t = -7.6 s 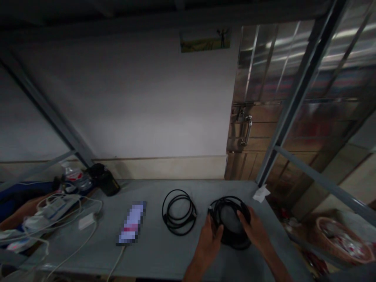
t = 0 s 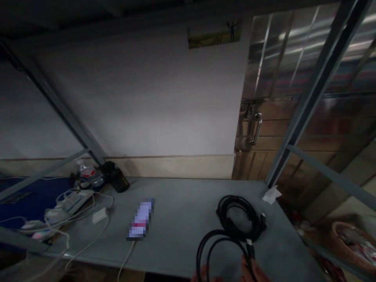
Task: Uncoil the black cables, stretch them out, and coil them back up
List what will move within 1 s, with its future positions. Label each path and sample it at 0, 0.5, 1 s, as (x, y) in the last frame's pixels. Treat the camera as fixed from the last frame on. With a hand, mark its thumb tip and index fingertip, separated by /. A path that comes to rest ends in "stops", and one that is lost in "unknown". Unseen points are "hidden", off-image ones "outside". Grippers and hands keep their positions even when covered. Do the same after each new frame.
black cable: hidden (237, 228) (240, 212)

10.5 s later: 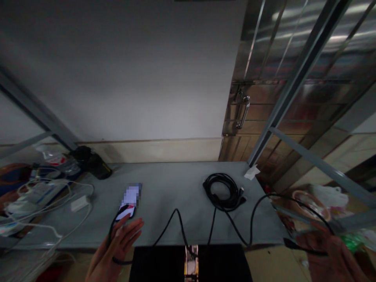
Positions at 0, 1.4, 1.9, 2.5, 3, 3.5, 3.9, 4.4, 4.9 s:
black cable: (223, 191) (223, 191) (223, 191) (223, 191) (223, 191) (224, 190) (222, 211) (192, 221) (199, 231)
black cable: (199, 237) (186, 214) (178, 203) (177, 196) stops
left hand: (121, 233)/(127, 218) (175, 203)/(186, 203) (170, 202)/(162, 195) (177, 213)/(179, 206) (169, 209)/(168, 201) (169, 210)/(168, 204) (192, 234)/(192, 223) (192, 231)/(189, 222) (167, 234)/(169, 227)

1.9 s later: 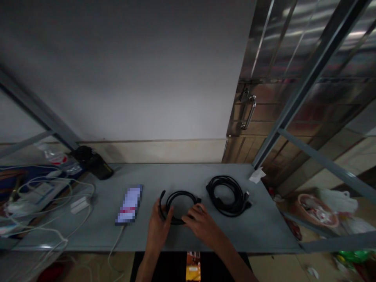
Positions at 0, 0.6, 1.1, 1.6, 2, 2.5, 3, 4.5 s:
black cable: (227, 194) (227, 194) (227, 194) (228, 194) (227, 219) (195, 228) (202, 239) (195, 248)
black cable: (180, 207) (179, 199) stops
left hand: (172, 206)/(163, 198) (178, 217)/(181, 210) (170, 213)/(169, 205) (170, 214)/(170, 208) (195, 242)/(195, 229) (195, 241)/(192, 229) (168, 244)/(171, 234) unknown
right hand: (184, 226)/(183, 221) (212, 207)/(211, 196) (222, 210)/(222, 205) (235, 197)/(233, 196) (240, 221)/(239, 234) (204, 254)/(193, 249) (255, 236)/(246, 241) (233, 250)/(222, 241)

